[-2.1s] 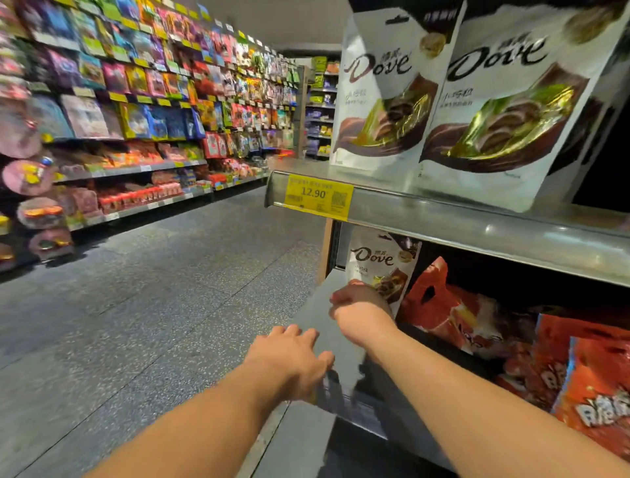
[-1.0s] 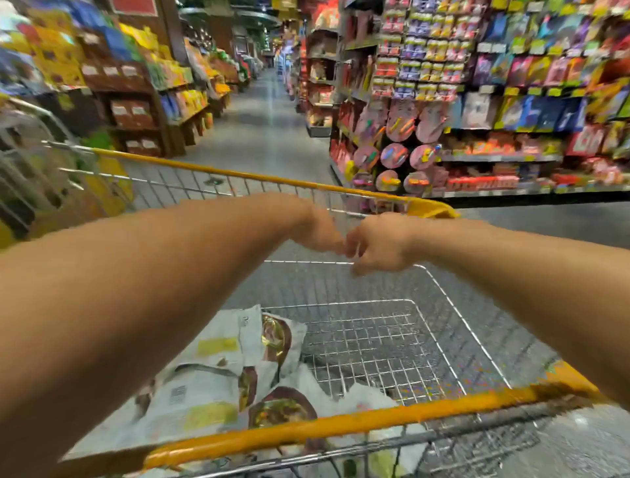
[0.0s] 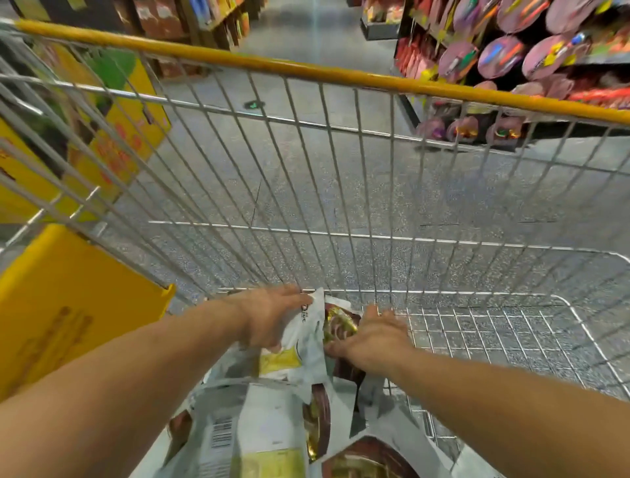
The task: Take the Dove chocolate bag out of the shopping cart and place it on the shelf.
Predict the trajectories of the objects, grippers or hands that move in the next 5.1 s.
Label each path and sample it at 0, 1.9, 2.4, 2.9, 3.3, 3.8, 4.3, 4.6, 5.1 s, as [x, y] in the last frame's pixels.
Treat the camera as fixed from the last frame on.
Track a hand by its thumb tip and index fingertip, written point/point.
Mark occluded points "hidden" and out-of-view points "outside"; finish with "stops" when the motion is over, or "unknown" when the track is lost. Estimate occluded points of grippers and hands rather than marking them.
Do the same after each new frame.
white Dove chocolate bag: [343, 333] [355, 391] hidden hidden hidden hidden hidden hidden hidden
white Dove chocolate bag: [287, 353] [271, 378] outside hidden hidden hidden hidden hidden hidden
left hand: [279, 344]/[315, 289] [282, 349]/[291, 322] unknown
right hand: [321, 343]/[370, 303] [329, 396]/[344, 378] unknown

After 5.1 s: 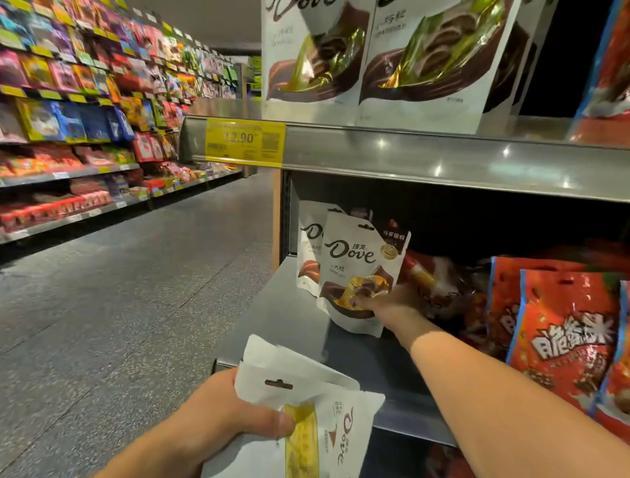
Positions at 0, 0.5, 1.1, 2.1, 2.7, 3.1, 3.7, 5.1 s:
white Dove chocolate bag: [359, 274] [343, 264] [327, 279] stops
white Dove chocolate bag: [310, 363] [304, 365] [345, 308] [382, 330] [363, 297] [378, 290] [398, 313] [379, 273]
white Dove chocolate bag: [300, 439] [304, 421] [367, 412] outside [338, 440] outside [309, 457] [333, 445]
white Dove chocolate bag: hidden hidden hidden [346, 354] [263, 339] [261, 395] [253, 391] [264, 383]
left hand: [287, 439]/[306, 393] [286, 447]/[296, 396] [342, 379]/[331, 347] [343, 414]/[357, 377] [278, 385]/[278, 369] [287, 443]/[277, 419] [272, 425]/[263, 404] [296, 416]/[281, 387]
right hand: [353, 297]/[377, 290] [367, 295]/[378, 299] [359, 315]/[353, 313] [387, 366]/[401, 385] [385, 273]/[382, 262] [392, 277]/[393, 263] [431, 254]/[414, 258] [389, 287]/[404, 297]

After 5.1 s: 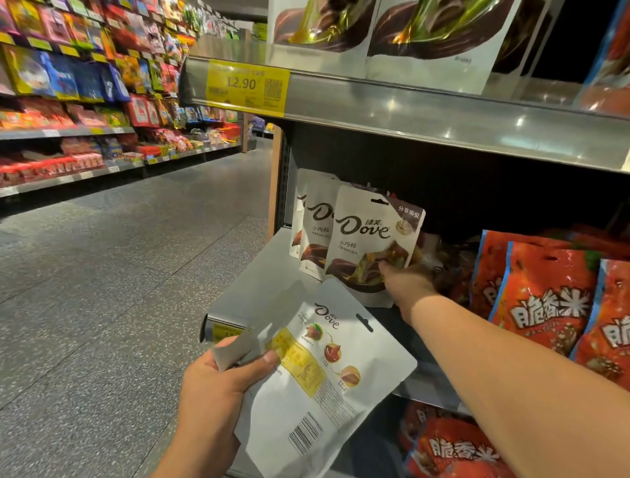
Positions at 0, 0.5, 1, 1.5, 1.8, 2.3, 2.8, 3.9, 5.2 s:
white Dove chocolate bag: [372, 244] [374, 270] [374, 270] [374, 270] [374, 270] [374, 270] [374, 270] hidden hidden
white Dove chocolate bag: [317, 376] [302, 370] [279, 367] [292, 251] [311, 239] [291, 240] [294, 232] stops
white Dove chocolate bag: [254, 333] [218, 340] [201, 354] [211, 426] [183, 420] [181, 405] [260, 315] [377, 272] [543, 193]
left hand: [282, 363]/[270, 338] [263, 353]/[259, 327] [233, 355]/[252, 348] [203, 378]/[220, 369] [186, 375]/[204, 371] [192, 357]/[206, 354] [301, 318]/[284, 352] [332, 393]/[322, 321] unknown
right hand: [381, 258]/[394, 269] [360, 311]/[331, 276] [312, 287]/[308, 283] [313, 185]/[319, 183] [315, 184]/[321, 189] [293, 198]/[304, 181] [236, 303]/[247, 314] [377, 212]/[378, 224] unknown

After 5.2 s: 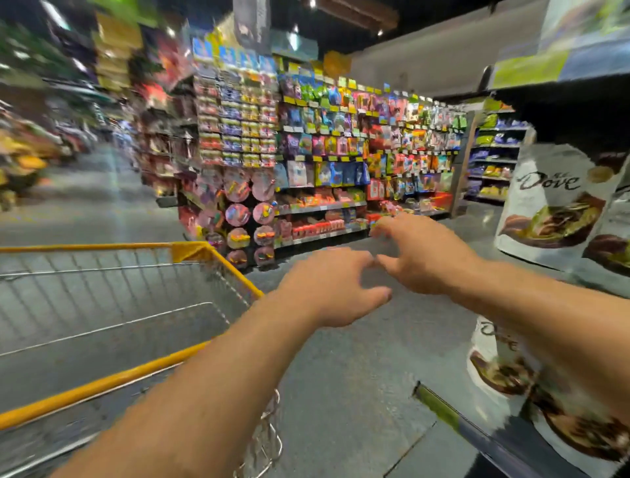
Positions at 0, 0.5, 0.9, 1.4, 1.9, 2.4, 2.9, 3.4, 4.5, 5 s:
white Dove chocolate bag: hidden outside outside outside outside outside outside [276, 148] [577, 461] [496, 417]
white Dove chocolate bag: hidden outside outside outside outside outside outside [60, 11] [423, 426] [425, 452]
left hand: [393, 292]/[382, 265] [46, 284]/[46, 274] outside outside outside outside outside [49, 75]/[164, 65] [405, 409]/[425, 384] [451, 438]/[446, 420]
right hand: [373, 257]/[371, 233] [70, 279]/[77, 270] outside outside outside outside outside [279, 140]/[299, 97] outside/[626, 466] [522, 461]/[522, 442]

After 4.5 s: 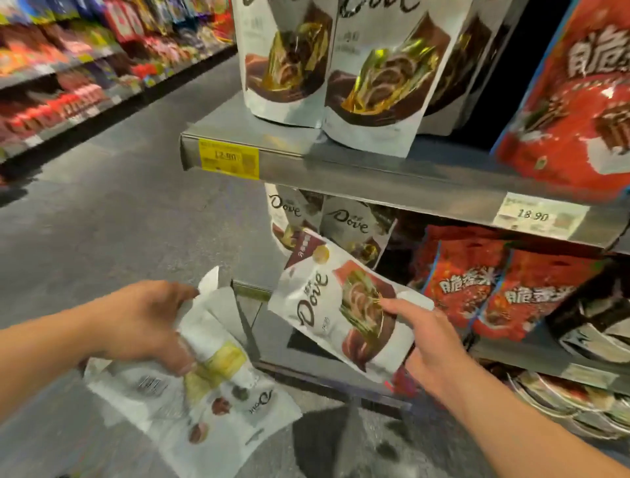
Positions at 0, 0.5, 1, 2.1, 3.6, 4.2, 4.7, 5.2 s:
white Dove chocolate bag: [345, 307] [288, 300] [322, 261] [329, 236] [331, 229] stops
white Dove chocolate bag: hidden hidden hidden hidden [314, 357] [328, 349] [328, 307] [335, 300]
white Dove chocolate bag: hidden hidden hidden hidden [308, 384] [324, 414] [299, 404] [294, 405]
white Dove chocolate bag: [207, 389] [236, 374] [241, 356] [276, 345] [290, 414] [324, 439] [308, 428] [304, 427]
left hand: [187, 378]/[210, 324] [255, 346]/[253, 323] [239, 341]/[249, 302] [264, 337]/[267, 305] [279, 394]/[284, 366] [306, 412]/[310, 397] [291, 399]/[286, 397] [281, 400]/[281, 396]
right hand: [376, 307]/[372, 295] [310, 330]/[311, 310] [345, 288]/[346, 279] [339, 263]/[339, 262] [318, 335]/[307, 348] [332, 326]/[329, 314] [340, 293]/[337, 307] [339, 290]/[347, 282]

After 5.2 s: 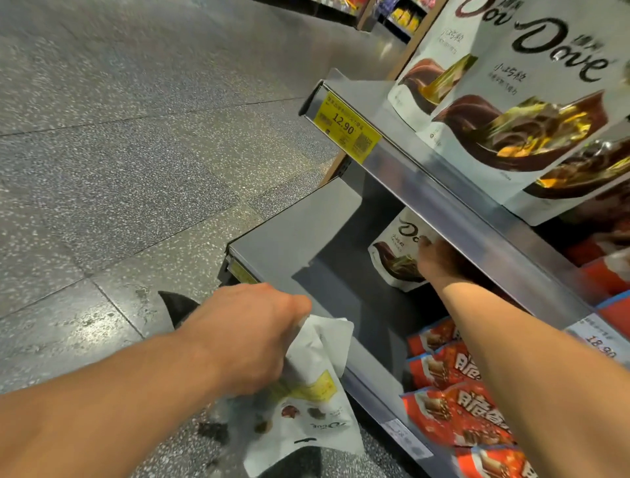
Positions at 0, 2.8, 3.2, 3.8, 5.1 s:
white Dove chocolate bag: [404, 251] [408, 271] [408, 271] [408, 271] hidden
white Dove chocolate bag: [336, 340] hidden [363, 231] stops
white Dove chocolate bag: [300, 399] [280, 374] [292, 350] [346, 341] [402, 263]
left hand: [285, 329]/[290, 321] [257, 348]/[272, 320] [270, 339]/[276, 300] [321, 314]/[329, 321] [299, 291]/[288, 295]

